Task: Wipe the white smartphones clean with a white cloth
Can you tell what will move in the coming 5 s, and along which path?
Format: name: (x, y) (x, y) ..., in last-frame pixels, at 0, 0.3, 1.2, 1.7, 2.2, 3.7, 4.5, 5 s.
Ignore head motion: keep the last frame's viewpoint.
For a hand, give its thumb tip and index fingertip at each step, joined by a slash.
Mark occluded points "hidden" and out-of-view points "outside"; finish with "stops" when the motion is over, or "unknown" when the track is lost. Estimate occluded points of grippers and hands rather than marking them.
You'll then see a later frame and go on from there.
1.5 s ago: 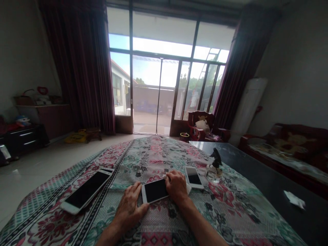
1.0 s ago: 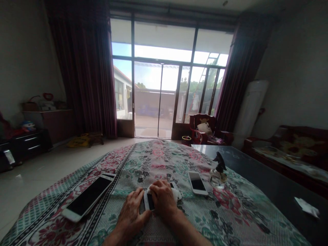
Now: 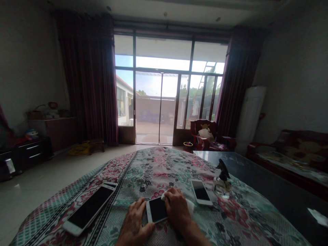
white cloth: (179, 202) (170, 204) (179, 202) (175, 204) (187, 200) (187, 200) (184, 211) (174, 200)
left hand: (148, 223)/(146, 202) (149, 223)/(147, 202) (149, 224)/(148, 202) (149, 224)/(146, 202) (149, 224)/(145, 202) (150, 216)/(148, 198) stops
right hand: (167, 196)/(163, 200) (158, 200)/(154, 202) (169, 198)/(164, 200) (165, 200)/(160, 203) (177, 191)/(173, 194) (177, 192)/(172, 194) (173, 211)/(169, 213) (162, 197)/(160, 200)

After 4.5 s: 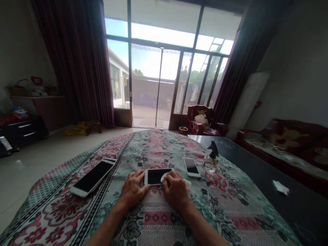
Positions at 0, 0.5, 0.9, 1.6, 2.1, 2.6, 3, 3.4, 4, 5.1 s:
white cloth: (176, 180) (168, 173) (168, 181) (162, 176) (160, 179) (160, 180) (158, 172) (159, 181) (166, 188) (178, 184)
left hand: (147, 185)/(147, 172) (147, 184)/(147, 173) (147, 185)/(148, 174) (145, 185)/(147, 176) (143, 185)/(147, 176) (140, 181)/(145, 177) (137, 180)/(144, 176) (137, 179)/(144, 176) (142, 180)/(145, 174) (145, 187)/(146, 172)
right hand: (167, 181)/(164, 182) (158, 171)/(156, 173) (157, 181)/(154, 181) (150, 173)/(149, 175) (149, 178)/(145, 178) (148, 181)/(145, 181) (146, 170)/(144, 173) (147, 184)/(143, 185) (155, 194)/(149, 193) (167, 183)/(164, 182)

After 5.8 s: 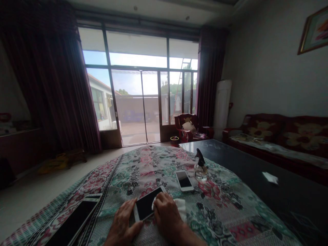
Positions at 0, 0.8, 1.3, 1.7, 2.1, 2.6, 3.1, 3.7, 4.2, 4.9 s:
white cloth: (172, 206) (175, 203) (179, 203) (177, 201) (174, 193) (174, 196) (178, 207) (174, 195) stops
right hand: (157, 207)/(154, 209) (163, 200)/(160, 201) (168, 197)/(165, 197) (165, 194)/(162, 198) (161, 187)/(159, 190) (163, 192)/(160, 193) (171, 206)/(168, 208) (161, 191)/(160, 194) (162, 190)/(159, 191) (160, 191)/(157, 193)

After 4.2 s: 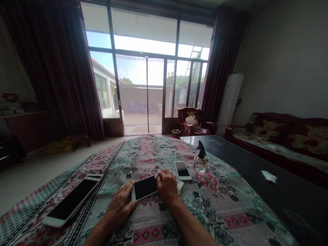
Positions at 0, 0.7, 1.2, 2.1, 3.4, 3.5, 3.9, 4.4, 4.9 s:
white cloth: (171, 181) (170, 182) (159, 184) (167, 184) (165, 182) (160, 183) (160, 183) (166, 182) (153, 185)
right hand: (160, 177)/(157, 177) (158, 177)/(155, 179) (146, 184)/(144, 185) (155, 181)/(152, 183) (152, 181)/(149, 179) (148, 185)/(145, 181) (148, 183)/(145, 180) (155, 180)/(152, 179) (141, 190)/(136, 187)

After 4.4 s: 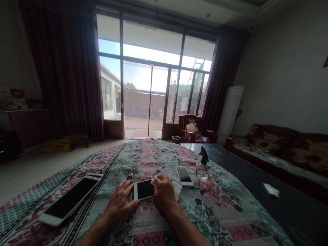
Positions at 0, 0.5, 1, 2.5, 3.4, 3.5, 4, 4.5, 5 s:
white cloth: (168, 187) (155, 189) (174, 186) (163, 187) (168, 190) (162, 191) (169, 190) (160, 191) (159, 193)
white smartphone: (149, 189) (150, 188) (150, 188) (151, 189) (150, 189) (150, 190) (150, 191) (152, 193) (154, 195)
left hand: (135, 199)/(135, 184) (135, 199)/(136, 184) (136, 200)/(135, 184) (140, 198)/(137, 182) (136, 201)/(137, 182) (137, 201)/(137, 182) (135, 204)/(136, 183) (137, 207)/(139, 185) (137, 209)/(141, 186)
right hand: (156, 184)/(153, 182) (142, 192)/(136, 189) (163, 182)/(158, 180) (155, 188)/(148, 183) (159, 195)/(151, 189) (153, 198)/(145, 192) (159, 193)/(153, 188) (149, 198)/(140, 191) (146, 200)/(138, 197)

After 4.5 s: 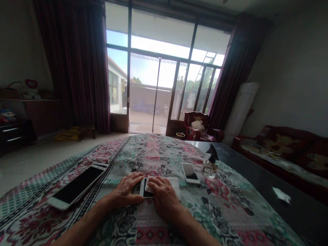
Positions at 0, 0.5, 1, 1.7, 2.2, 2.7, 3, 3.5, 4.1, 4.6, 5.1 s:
white cloth: (165, 187) (165, 188) (161, 190) (164, 190) (168, 191) (173, 192) (183, 190) (166, 189) (180, 190) (170, 192) (167, 192)
right hand: (153, 192)/(145, 184) (150, 194)/(143, 190) (148, 198)/(141, 196) (149, 201)/(143, 195) (152, 200)/(147, 197) (159, 195)/(155, 192) (171, 188)/(167, 185) (150, 193)/(143, 188) (170, 186)/(164, 183) (158, 195)/(151, 190) (154, 197)/(147, 194)

